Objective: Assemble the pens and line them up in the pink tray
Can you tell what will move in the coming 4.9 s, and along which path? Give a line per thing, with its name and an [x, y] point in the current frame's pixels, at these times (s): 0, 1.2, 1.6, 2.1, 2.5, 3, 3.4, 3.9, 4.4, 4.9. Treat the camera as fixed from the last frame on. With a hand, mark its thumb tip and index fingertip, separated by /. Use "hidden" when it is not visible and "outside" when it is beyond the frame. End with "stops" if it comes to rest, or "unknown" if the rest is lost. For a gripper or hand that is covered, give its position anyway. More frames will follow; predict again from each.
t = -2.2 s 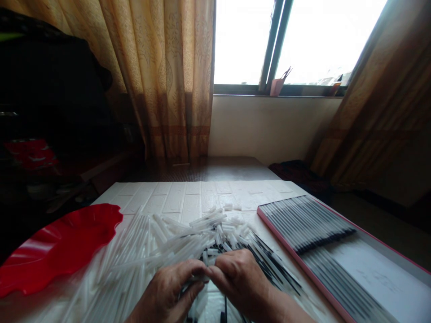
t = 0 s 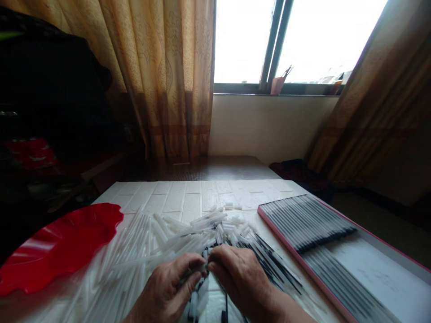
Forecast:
translucent pen with black refill: [199, 270] [194, 259] [191, 237] [171, 253] [187, 256] [196, 263] [197, 269] [203, 273] [203, 276] [207, 273]
clear pen cap: hidden hidden hidden hidden hidden [218, 252] [213, 261] [213, 270] [213, 273] [216, 270]
left hand: [198, 273]/[206, 268] [191, 264]/[197, 253] [189, 253]/[197, 250] [176, 240]/[186, 237] [191, 255]/[199, 251] [195, 270]/[209, 258] [198, 275]/[210, 268] [197, 279]/[205, 279] [197, 282]/[203, 288] [202, 280]/[211, 277]
right hand: [210, 259]/[210, 268] [216, 251]/[217, 264] [221, 243]/[218, 251] [210, 279]/[205, 287] [218, 274]/[212, 275] [227, 250]/[224, 256] [222, 260]/[211, 259] [220, 271]/[221, 285] [216, 274]/[226, 291] [218, 272]/[211, 275]

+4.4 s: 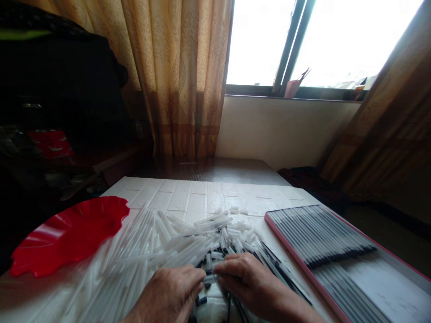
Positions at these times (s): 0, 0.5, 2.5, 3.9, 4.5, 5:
translucent pen with black refill: [205, 280] [210, 276] [203, 263] [384, 304] [390, 315] [384, 312]
left hand: [199, 285]/[205, 292] [205, 284]/[214, 281] [188, 247]/[199, 244] [201, 256]/[199, 247] unknown
right hand: [219, 279]/[229, 299] [222, 277]/[214, 280] [222, 309]/[217, 308] outside [414, 321]/outside [375, 277]/[349, 272]

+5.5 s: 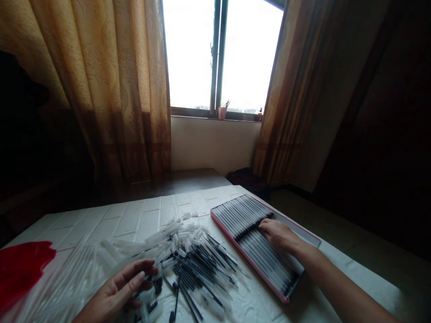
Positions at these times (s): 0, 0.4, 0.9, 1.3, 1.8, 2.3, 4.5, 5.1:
translucent pen barrel: hidden hidden hidden hidden [141, 285] [134, 256] [119, 285] [135, 288]
black ink refill: hidden hidden hidden hidden hidden [190, 273] [179, 269] [166, 285]
left hand: [149, 268]/[152, 263] [145, 264]/[149, 257] [118, 241]/[122, 237] [122, 277]/[120, 281] [136, 297]/[133, 305] [130, 270]/[133, 269] [130, 277]/[137, 278] [143, 285]/[153, 287]
right hand: [264, 230]/[259, 235] [275, 239]/[268, 242] unknown

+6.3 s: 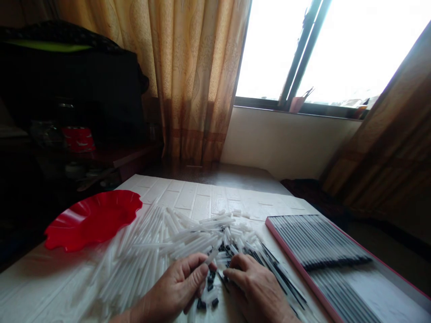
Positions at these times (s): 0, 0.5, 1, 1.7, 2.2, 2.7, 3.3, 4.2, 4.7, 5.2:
translucent pen barrel: [207, 263] [210, 273] [211, 280] [213, 283] [213, 289] [214, 284] [215, 295] [215, 290] [216, 294] [213, 287]
small black end plug: hidden [232, 266] [229, 272] [228, 273] [228, 283] [231, 276] hidden hidden hidden [229, 281]
left hand: [211, 264]/[215, 275] [221, 275]/[221, 289] [223, 282]/[224, 296] [224, 284]/[221, 301] [222, 293]/[220, 311] [222, 288]/[220, 307] [225, 300]/[221, 320] [226, 294]/[222, 315] [227, 299]/[222, 320] [227, 291]/[221, 312]
right hand: [231, 279]/[226, 286] [232, 265]/[225, 265] [229, 269]/[223, 267] [231, 274]/[219, 270] [231, 273]/[233, 293] [233, 278]/[227, 274] [232, 275]/[239, 299] [234, 281]/[234, 292] [232, 277]/[235, 296] [235, 279]/[229, 283]

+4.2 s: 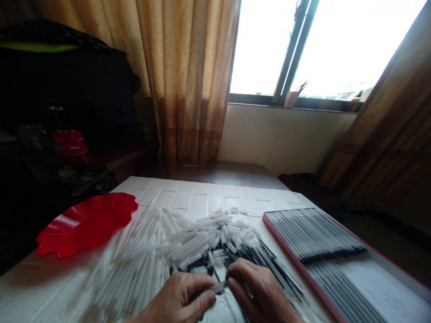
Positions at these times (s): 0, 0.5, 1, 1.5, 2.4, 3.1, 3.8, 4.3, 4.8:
translucent pen barrel: [211, 290] [212, 293] [209, 287] [211, 294] [212, 293] [196, 268] [190, 252] [193, 250] [202, 261]
small black end plug: hidden hidden [225, 280] hidden hidden [184, 239] hidden hidden hidden
left hand: [221, 293]/[218, 314] [223, 298]/[219, 318] [222, 290]/[218, 311] [220, 298]/[217, 319] [219, 299]/[220, 319] [198, 254]/[197, 258] [193, 250]/[197, 239] [194, 250]/[201, 249] [203, 266]/[210, 262]
right hand: [230, 279]/[230, 290] [228, 276]/[231, 294] [230, 277]/[224, 282] [228, 276]/[236, 299] [227, 281]/[234, 300] [226, 277]/[231, 297] [198, 295]/[191, 289] [208, 282]/[207, 280] [239, 257]/[234, 253]

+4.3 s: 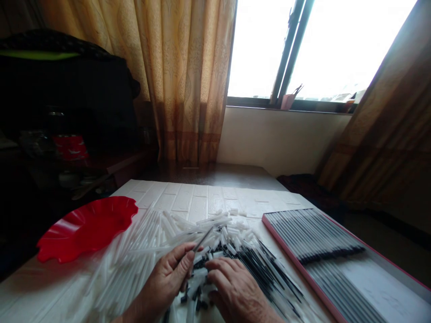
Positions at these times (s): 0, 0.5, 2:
translucent pen barrel: [193, 252] [202, 263] [209, 281]
clear pen cap: hidden [241, 256] [226, 282]
left hand: [194, 252]/[201, 251] [203, 268]/[210, 264] [205, 280]/[209, 282]
right hand: [208, 284]/[207, 282] [239, 258]/[234, 254] [230, 282]/[233, 303]

